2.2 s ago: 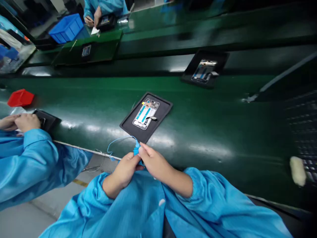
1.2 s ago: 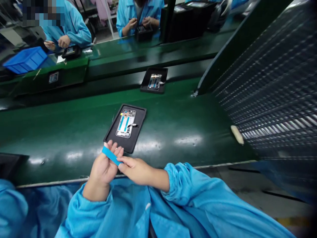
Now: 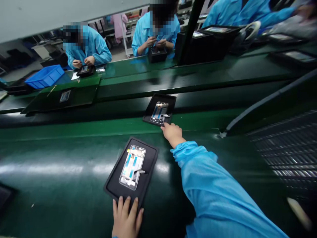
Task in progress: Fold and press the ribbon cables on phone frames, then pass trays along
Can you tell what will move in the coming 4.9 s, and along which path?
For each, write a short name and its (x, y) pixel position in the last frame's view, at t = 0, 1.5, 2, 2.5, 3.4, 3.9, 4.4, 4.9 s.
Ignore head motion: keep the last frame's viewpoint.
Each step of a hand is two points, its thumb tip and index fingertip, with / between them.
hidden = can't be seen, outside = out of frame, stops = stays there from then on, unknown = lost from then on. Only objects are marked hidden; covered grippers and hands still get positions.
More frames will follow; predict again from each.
black tray with phone frame: (132, 170) (124, 194) (137, 182) (137, 182) (138, 192) stops
black tray with phone frame: (160, 110) (213, 166) stops
cream-colored pressing stick: (300, 213) (300, 213) (300, 210) hidden hidden hidden hidden (160, 232)
left hand: (135, 207)/(136, 199) (106, 194)/(110, 191) (114, 200)/(114, 190) (123, 221)/(126, 210) (143, 214)/(141, 197) (147, 217)/(145, 202) (146, 222)/(146, 208) (139, 217)/(140, 215)
right hand: (162, 127)/(164, 126) (207, 214)/(195, 203) (290, 208)/(270, 193) unknown

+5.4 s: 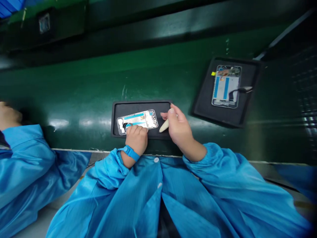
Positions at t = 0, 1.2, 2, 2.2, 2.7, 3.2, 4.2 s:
cream-colored pressing stick: (165, 125) (157, 124) (158, 122) (160, 120) (159, 120) (153, 110) (144, 110)
left hand: (146, 131)/(147, 131) (146, 130)/(148, 131) (142, 127)/(143, 124) (131, 110)/(131, 105) (142, 119)/(141, 120) (143, 120)/(143, 119) (144, 121)/(144, 121)
right hand: (167, 110)/(166, 106) (162, 123)/(160, 116) (162, 111)/(158, 111) (169, 109)/(165, 108) (161, 111)/(159, 108) (159, 105)/(157, 102) (152, 110)/(150, 107)

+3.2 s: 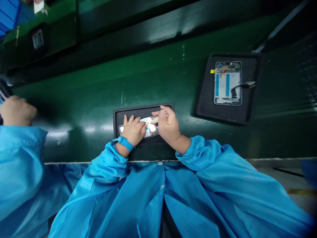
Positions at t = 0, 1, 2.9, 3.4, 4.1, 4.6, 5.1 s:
black tray with phone frame: (144, 124) (144, 124) (146, 126) (119, 136) (47, 165) stops
black tray with phone frame: (228, 87) (228, 87) (228, 87) (228, 87) (189, 115) (174, 131) (178, 130)
cream-colored pressing stick: (156, 120) (151, 122) (184, 113) (174, 111) hidden hidden hidden
left hand: (145, 126)/(145, 124) (146, 127)/(147, 126) (119, 120)/(120, 121) unknown
right hand: (160, 112)/(158, 107) (154, 117)/(151, 114) (176, 113)/(177, 112) (169, 109)/(168, 107) (172, 139)/(168, 140) (185, 137)/(180, 132) (186, 146)/(178, 148)

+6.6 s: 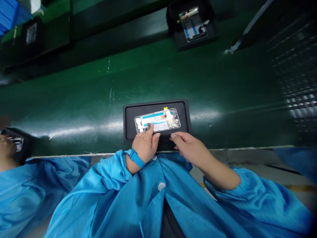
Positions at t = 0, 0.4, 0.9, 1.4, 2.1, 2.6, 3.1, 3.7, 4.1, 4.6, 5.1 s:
cream-colored pressing stick: hidden hidden (187, 149) (188, 130) (181, 127) (181, 127) (189, 121) (198, 113) (205, 108) (172, 114) (168, 112)
left hand: (157, 135)/(154, 126) (166, 137)/(165, 132) (165, 133)/(163, 134) (161, 130)/(162, 131) (162, 131)/(163, 131) (163, 131)/(164, 131) (164, 131)/(164, 132) (160, 116)/(161, 112) (160, 118)/(160, 116) (161, 120)/(160, 117) (160, 121)/(161, 117)
right hand: (171, 135)/(168, 138) (172, 131)/(169, 133) (171, 131)/(170, 133) (192, 112)/(195, 107) (191, 124)/(189, 119) (188, 125)/(182, 120) (168, 118)/(168, 123) (183, 114)/(181, 111) (198, 101)/(199, 96) (180, 109)/(179, 104) (170, 110)/(166, 108)

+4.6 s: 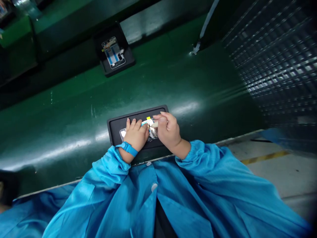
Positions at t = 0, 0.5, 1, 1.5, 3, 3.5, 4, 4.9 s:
black tray with phone frame: (140, 129) (140, 129) (140, 129) (140, 129) hidden (42, 141) stops
black tray with phone frame: (113, 50) (113, 50) (113, 50) (113, 50) (78, 64) (100, 105) (139, 126) (146, 119)
cream-colored pressing stick: (155, 124) (150, 123) (161, 118) (176, 111) hidden hidden hidden hidden
left hand: (148, 128)/(147, 125) (148, 130)/(148, 125) (147, 127)/(148, 124) (145, 126)/(142, 118) unknown
right hand: (161, 119)/(159, 113) (152, 121)/(148, 119) (166, 105)/(161, 105) (169, 106)/(170, 105) (107, 81)/(108, 76) (122, 134)/(127, 134) (148, 136)/(147, 127) (155, 135)/(159, 134)

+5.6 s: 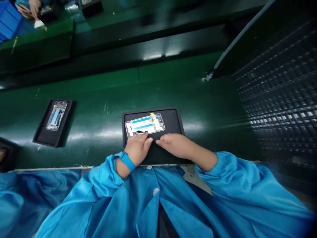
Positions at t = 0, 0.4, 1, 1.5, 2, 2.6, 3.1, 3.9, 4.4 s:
left hand: (149, 138)/(148, 135) (150, 147)/(153, 140) (150, 143)/(151, 140) (151, 143)/(152, 140) (151, 143)/(152, 141) (150, 140)/(152, 139) stops
right hand: (157, 140)/(162, 146) (153, 143)/(154, 150) (157, 144)/(154, 140) (157, 141)/(155, 147) (156, 141)/(154, 143) (175, 130)/(174, 124) (164, 132)/(161, 128) (158, 144)/(150, 139) (175, 126)/(178, 117)

